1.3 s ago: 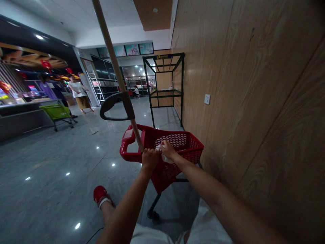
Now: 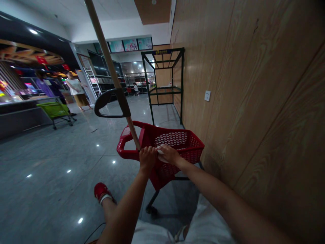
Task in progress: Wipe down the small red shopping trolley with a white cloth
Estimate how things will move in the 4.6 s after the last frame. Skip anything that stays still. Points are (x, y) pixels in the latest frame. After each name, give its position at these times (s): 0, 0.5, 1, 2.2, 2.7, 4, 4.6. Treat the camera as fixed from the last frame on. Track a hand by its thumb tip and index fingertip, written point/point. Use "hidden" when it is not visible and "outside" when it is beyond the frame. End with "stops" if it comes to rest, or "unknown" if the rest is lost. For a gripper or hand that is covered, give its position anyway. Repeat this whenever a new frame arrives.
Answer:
small red shopping trolley: (164, 153) (162, 153) (162, 152) (161, 152) (159, 152) (152, 142) (154, 136)
white cloth: (161, 153) (164, 155) (182, 152) (158, 155) (177, 153) (182, 148) (175, 148)
left hand: (156, 149)/(155, 152) (154, 149)/(154, 151) (153, 148)/(153, 150) (152, 150)/(151, 152) (150, 148)/(149, 151) (146, 142)/(146, 139) (171, 147)/(170, 144)
right hand: (158, 155)/(157, 150) (161, 155)/(159, 149) (181, 152)/(181, 147) (155, 157)/(154, 152) (174, 160)/(175, 148) (181, 151)/(178, 147) (178, 149)/(172, 146)

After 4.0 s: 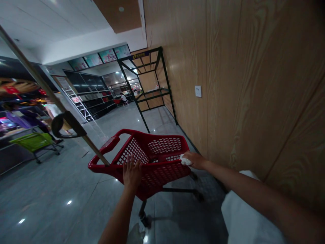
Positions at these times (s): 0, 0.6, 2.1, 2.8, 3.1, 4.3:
small red shopping trolley: (147, 163) (148, 154) (160, 145) (166, 142) stops
white cloth: (185, 161) (178, 162) (178, 156) (177, 158) (179, 156) (173, 161)
left hand: (140, 165)/(140, 160) (172, 163)/(170, 158) (170, 166)/(163, 159) (172, 168)/(169, 158) (170, 170)/(170, 159) (174, 172)/(172, 159)
right hand: (186, 165)/(181, 159) (181, 163)/(173, 161) (180, 159)/(174, 156) (180, 162)/(173, 158) (186, 159)/(176, 156) (177, 168)/(168, 164)

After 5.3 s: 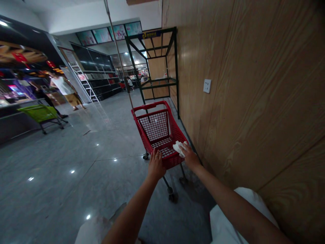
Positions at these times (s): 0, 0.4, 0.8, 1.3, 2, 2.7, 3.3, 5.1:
small red shopping trolley: (159, 137) (160, 135) (160, 135) (161, 136) (161, 137) (160, 138) (157, 144) (161, 147)
white cloth: (179, 148) (169, 154) (180, 149) (182, 147) (181, 149) (181, 150) (170, 165) hidden
left hand: (163, 166)/(162, 153) (163, 165)/(164, 154) (165, 165)/(164, 153) (164, 166)/(164, 155) (164, 167)/(165, 157) (163, 168)/(164, 162) (155, 177)/(158, 170) (161, 188)/(159, 185)
right hand: (186, 153)/(178, 145) (175, 160)/(166, 155) (182, 155)/(175, 148) (189, 153)/(180, 147) (187, 154)/(179, 147) (189, 155)/(180, 150) (170, 177)/(161, 173) unknown

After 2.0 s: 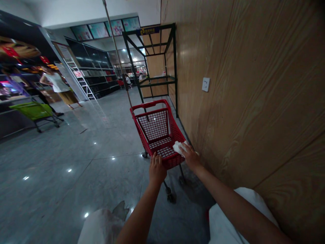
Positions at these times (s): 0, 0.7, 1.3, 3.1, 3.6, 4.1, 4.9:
small red shopping trolley: (159, 136) (158, 136) (155, 143) (159, 146) (160, 151) (161, 145) (156, 149)
white cloth: (179, 148) (179, 148) (169, 164) hidden hidden hidden (162, 175)
left hand: (162, 166)/(163, 156) (161, 167)/(162, 160) (153, 176)/(156, 168) (159, 186)/(157, 184) (156, 193)/(156, 189) (158, 186)/(157, 183) (157, 184)/(157, 182)
right hand: (185, 152)/(177, 146) (187, 154)/(178, 148) (168, 176)/(159, 171) unknown

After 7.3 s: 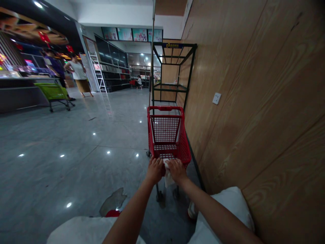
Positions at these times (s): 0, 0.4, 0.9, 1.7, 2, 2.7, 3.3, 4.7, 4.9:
small red shopping trolley: (168, 139) (168, 139) (168, 140) (168, 139) (166, 140) (168, 141) (166, 143) (161, 147) (163, 147)
white cloth: (168, 171) (172, 169) (181, 165) (179, 163) (172, 164) (171, 168) (177, 164) (166, 162) (166, 163)
left hand: (161, 168)/(164, 163) (164, 167)/(166, 162) (163, 169)/(165, 163) (164, 169)/(166, 163) (159, 170)/(163, 163) (161, 171)/(164, 164) (154, 169)/(156, 165) (153, 164)/(151, 168) (149, 164)/(147, 168)
right hand: (170, 166)/(166, 161) (172, 165)/(170, 160) (182, 164)/(179, 160) (174, 167)/(171, 159) (177, 167)/(170, 160) (174, 166)/(169, 162) (178, 166)/(172, 163) (167, 154)/(164, 153) (164, 156)/(163, 156)

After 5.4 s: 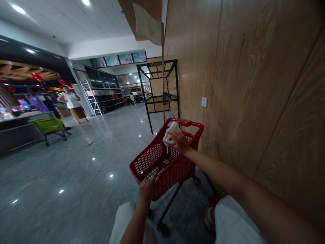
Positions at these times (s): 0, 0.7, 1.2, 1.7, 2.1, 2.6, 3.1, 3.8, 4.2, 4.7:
small red shopping trolley: (167, 159) (168, 154) (168, 152) (172, 148) (172, 148) (170, 149) (170, 148) (169, 151) stops
white cloth: (171, 134) (166, 164) (183, 143) (171, 149) (173, 149) (181, 141) (167, 151) (168, 152) (183, 142) (167, 154)
left hand: (155, 179)/(153, 183) (159, 177)/(158, 171) (154, 172)/(154, 169) (164, 163)/(162, 156) (166, 163)/(163, 155) (165, 163)/(162, 156) (164, 164)/(162, 157) (165, 165)/(162, 158) stops
right hand: (168, 144)/(167, 140) (164, 174)/(162, 165) (180, 150)/(178, 146) (170, 154)/(165, 150) (173, 152)/(172, 143) (181, 146)/(176, 143) (165, 156)/(162, 154) (167, 158)/(162, 155) (182, 148)/(176, 146) (168, 160)/(162, 157)

